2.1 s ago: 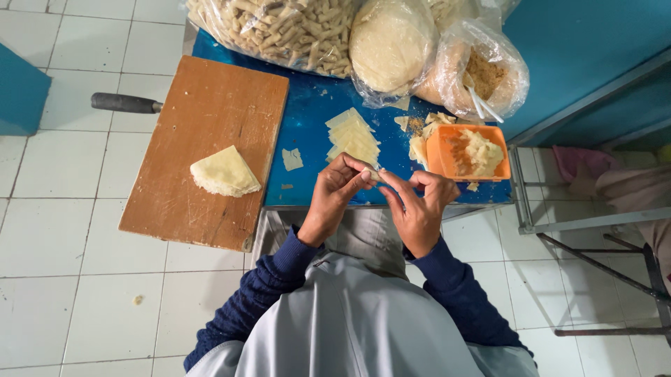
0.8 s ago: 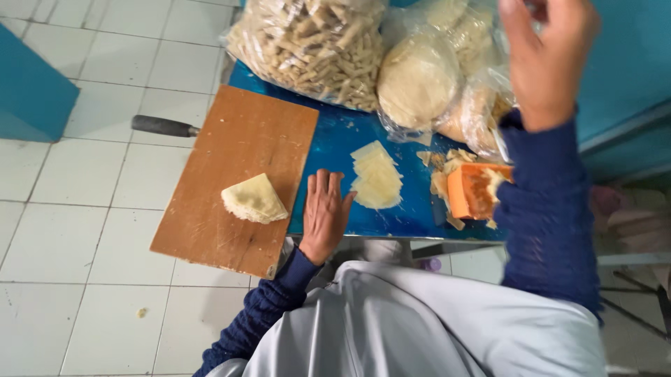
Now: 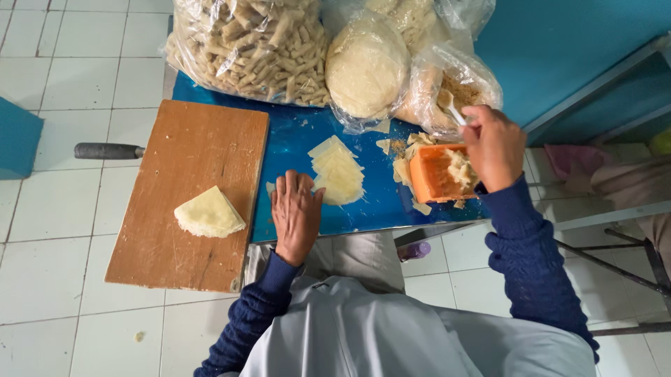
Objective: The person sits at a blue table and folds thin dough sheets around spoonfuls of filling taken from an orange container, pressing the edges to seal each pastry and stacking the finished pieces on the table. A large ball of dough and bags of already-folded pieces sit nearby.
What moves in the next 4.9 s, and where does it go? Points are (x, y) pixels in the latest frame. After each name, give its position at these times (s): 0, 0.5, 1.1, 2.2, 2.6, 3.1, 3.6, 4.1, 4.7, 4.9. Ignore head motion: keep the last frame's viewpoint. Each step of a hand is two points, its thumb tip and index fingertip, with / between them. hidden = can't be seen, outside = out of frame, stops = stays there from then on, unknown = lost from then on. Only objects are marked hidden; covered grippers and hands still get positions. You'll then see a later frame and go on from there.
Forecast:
white plastic spoon: (455, 112) (457, 108) (420, 151) (377, 183) (466, 106) (454, 115) stops
left hand: (322, 192)/(310, 187) (321, 188)/(318, 191) (321, 188)/(320, 176) (323, 192)/(319, 187) (319, 192)/(317, 188) (322, 189)/(323, 188) (335, 186)/(332, 179) (346, 204)/(340, 185) (334, 181)/(336, 179) (331, 183)/(336, 182)
right hand: (462, 125)/(467, 112) (470, 117)/(468, 110) (443, 169)/(436, 158) (408, 192)/(399, 182) (475, 112)/(475, 102) (365, 188)/(372, 182) (363, 190)/(356, 179) (358, 182)/(357, 179) (355, 180)/(350, 175) (356, 181)/(350, 176)

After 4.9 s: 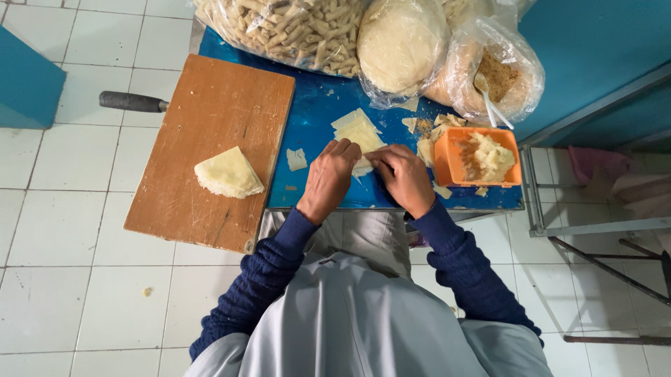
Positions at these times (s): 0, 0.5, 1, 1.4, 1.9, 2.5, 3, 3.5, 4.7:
thin dough sheet wrapper: (364, 159) (363, 158) (362, 157) (362, 158) (362, 154) (360, 150) (361, 148) (377, 143) hidden
left hand: (349, 160)/(354, 159) (360, 170)/(357, 164) (359, 163)/(354, 159) (358, 158)/(353, 156) (357, 156)/(352, 153) (354, 163)/(352, 151) (361, 182)/(364, 160) stops
right hand: (374, 161)/(369, 155) (369, 166)/(367, 160) (364, 162)/(365, 156) (363, 164)/(367, 156) (365, 158)/(366, 150) (380, 158)/(365, 140) (362, 145)/(358, 138) (384, 149)/(367, 139) outside

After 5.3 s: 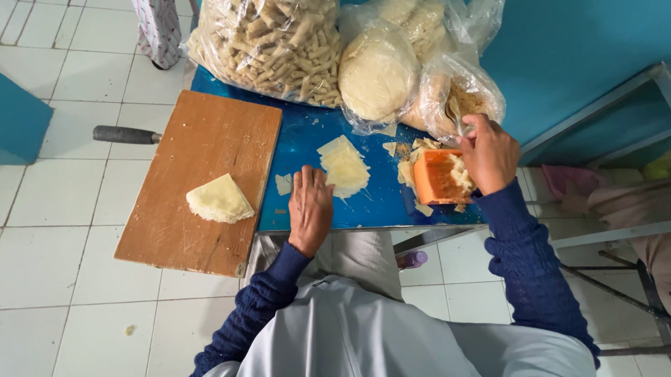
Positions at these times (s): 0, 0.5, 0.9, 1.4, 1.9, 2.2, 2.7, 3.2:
white plastic spoon: (460, 123) (462, 119) (463, 115) (468, 109) (424, 153) (366, 187) (363, 183) (472, 125)
left hand: (330, 186)/(322, 179) (331, 184)/(325, 181) (329, 183)/(325, 182) (328, 183)/(328, 181) (328, 182)/(326, 180) (330, 181)/(329, 170) (332, 180)/(334, 164) (338, 188)/(336, 167)
right hand: (458, 136)/(467, 119) (459, 126)/(465, 108) (468, 117)/(469, 115) (468, 104)/(467, 94) (436, 165)/(431, 154) (380, 192)/(374, 183) (385, 196)/(374, 183) (490, 137)/(487, 133)

